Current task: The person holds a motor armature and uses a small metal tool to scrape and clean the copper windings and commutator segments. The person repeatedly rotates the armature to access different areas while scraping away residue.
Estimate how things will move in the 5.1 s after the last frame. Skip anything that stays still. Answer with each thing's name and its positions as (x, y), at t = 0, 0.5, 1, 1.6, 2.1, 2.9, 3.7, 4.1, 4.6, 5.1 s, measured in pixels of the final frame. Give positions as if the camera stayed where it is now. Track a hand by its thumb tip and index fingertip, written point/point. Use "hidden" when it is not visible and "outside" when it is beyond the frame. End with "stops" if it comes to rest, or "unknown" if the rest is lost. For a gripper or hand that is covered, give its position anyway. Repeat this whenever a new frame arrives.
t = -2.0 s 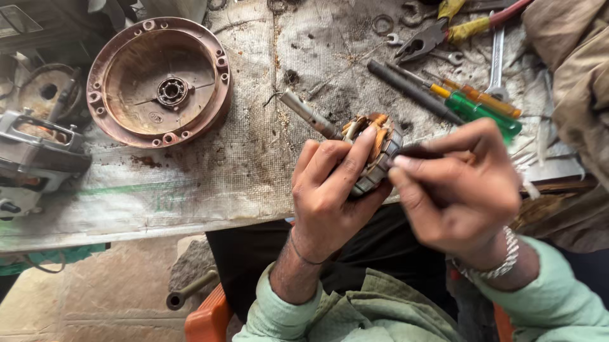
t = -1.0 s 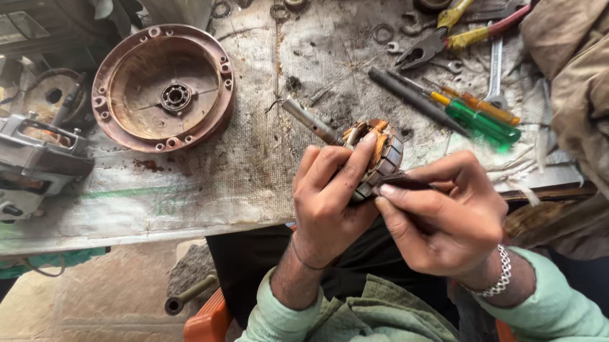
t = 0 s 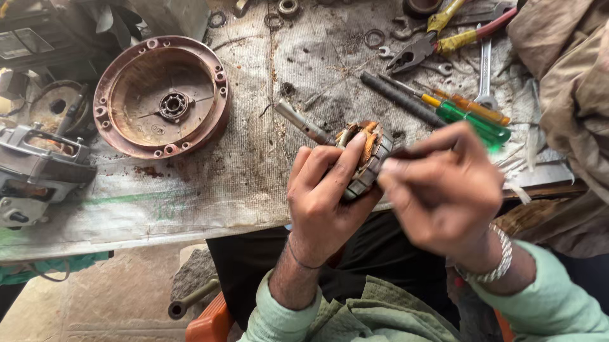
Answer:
copper-wound motor armature with shaft: (360, 158) (369, 157) (366, 160) (361, 164) (374, 151) (368, 154) (371, 152) (370, 151) (375, 149) (382, 142)
small dark flat abrasive scraper: (404, 155) (416, 147) (413, 153) (414, 159) (408, 160) (410, 152) (398, 174) (404, 168) (396, 174) (426, 136)
left hand: (378, 182)/(361, 133) (388, 184)/(372, 132) (386, 187)/(369, 138) (386, 185)/(369, 139) (388, 172)/(376, 118) (391, 178)/(371, 134) (383, 170)/(374, 127) (385, 174)/(373, 129) (382, 166)/(377, 124) (404, 163)/(380, 123)
right hand: (389, 174)/(394, 160) (402, 167)/(409, 155) (398, 172)/(405, 158) (393, 176)/(400, 159) (394, 171)/(397, 156) (396, 172)/(398, 160) (383, 183)/(386, 173) (387, 181)/(393, 169) (379, 186)/(384, 175) (419, 155)/(430, 140)

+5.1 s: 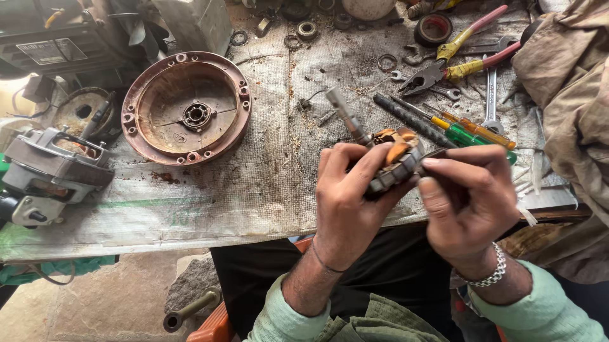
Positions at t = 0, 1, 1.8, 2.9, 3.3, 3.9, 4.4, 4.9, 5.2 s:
copper-wound motor armature with shaft: (390, 160) (377, 168) (378, 166) (377, 167) (376, 166) (376, 169) (372, 170) (372, 167) (380, 163)
small dark flat abrasive scraper: (433, 156) (418, 173) (425, 168) (409, 171) hidden hidden hidden hidden hidden
left hand: (411, 181)/(389, 142) (395, 190)/(380, 145) (396, 183)/(380, 140) (396, 183)/(382, 142) (396, 186)/(382, 142) (392, 189)/(379, 147) (390, 188)/(380, 145) (388, 187)/(378, 145) (390, 182)/(381, 137)
right hand: (426, 174)/(437, 160) (399, 188)/(405, 171) (403, 179)/(415, 165) (415, 177)/(412, 163) (417, 180)/(408, 169) (395, 189)/(400, 182) (407, 185)/(408, 179) (395, 176)/(399, 168) (398, 183)/(403, 172)

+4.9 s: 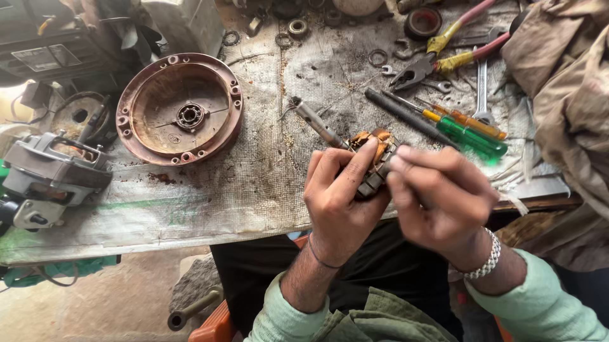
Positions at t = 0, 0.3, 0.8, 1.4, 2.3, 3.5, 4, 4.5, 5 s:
left hand: (384, 181)/(372, 140) (385, 177)/(374, 132) (381, 185)/(372, 146) (377, 182)/(374, 139) (382, 179)/(373, 138) (389, 182)/(373, 146) (395, 175)/(372, 140) (385, 171)/(376, 134) (391, 159)/(378, 129)
right hand: (390, 171)/(393, 163) (393, 177)/(397, 166) (398, 180)/(400, 172) (390, 190)/(389, 183) (379, 200)/(378, 192) (421, 186)/(419, 172) (408, 156)/(409, 144) (402, 177)/(398, 168) (402, 156)/(404, 146)

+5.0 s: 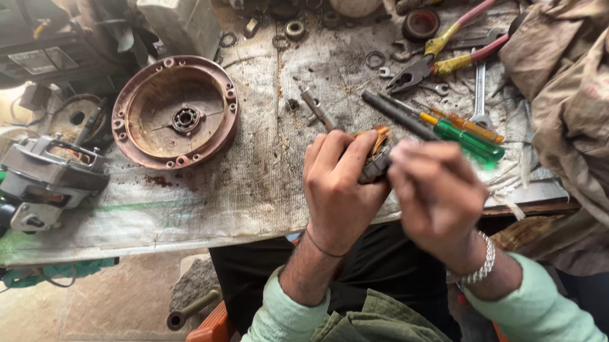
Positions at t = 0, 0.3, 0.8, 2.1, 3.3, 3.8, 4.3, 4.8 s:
left hand: (389, 161)/(376, 131) (385, 169)/(378, 133) (388, 168)/(378, 135) (387, 170)/(370, 138) (386, 166)/(373, 135) (394, 168)/(382, 139) (390, 179)/(384, 144) (391, 178)/(384, 143)
right hand: (399, 158)/(401, 148) (402, 166)/(402, 158) (403, 166)/(403, 155) (393, 171)/(394, 160) (404, 152)/(405, 141) (400, 161)/(403, 150) (409, 175)/(401, 166) (391, 187)/(390, 177)

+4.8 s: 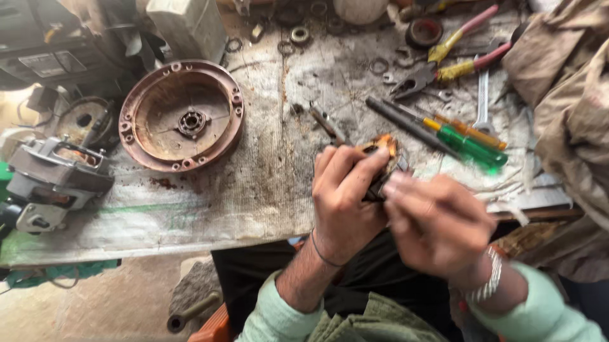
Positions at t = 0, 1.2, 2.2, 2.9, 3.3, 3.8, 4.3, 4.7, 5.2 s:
right hand: (394, 193)/(393, 183) (403, 161)/(405, 141) (409, 176)/(399, 169) (420, 168)/(411, 164) (415, 178)/(408, 171) (418, 170)/(410, 172) (408, 165)/(400, 163) (412, 179)/(404, 185) (421, 173)/(409, 176)

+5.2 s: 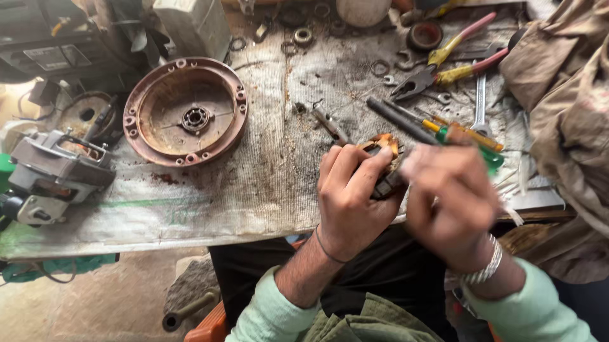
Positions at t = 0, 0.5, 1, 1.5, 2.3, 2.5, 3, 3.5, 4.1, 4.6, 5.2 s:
copper-wound motor armature with shaft: (378, 166) (379, 167) (376, 166) (376, 165) (371, 163) (374, 164) (380, 160) (379, 157) (396, 149) (393, 153) (393, 157)
small dark flat abrasive scraper: hidden hidden hidden hidden (438, 148) (432, 147) (414, 157) hidden hidden hidden hidden
left hand: (395, 178)/(387, 155) (393, 178)/(389, 154) (393, 171)/(386, 149) (388, 173)/(390, 145) (406, 168)/(375, 134) (397, 175)/(380, 134) (400, 174)/(379, 141) (404, 166)/(379, 141) (423, 161)/(397, 131) (422, 163)/(396, 136) (422, 169)/(395, 141)
right hand: (420, 173)/(408, 175) (422, 170)/(412, 167) (409, 190)/(394, 186) (406, 188)/(392, 182) (454, 147)/(441, 143) (444, 153)/(434, 145) (421, 161)/(410, 148) (463, 311)/(431, 298) (465, 234)/(462, 227) (456, 234)/(462, 231) (450, 243)/(454, 235)

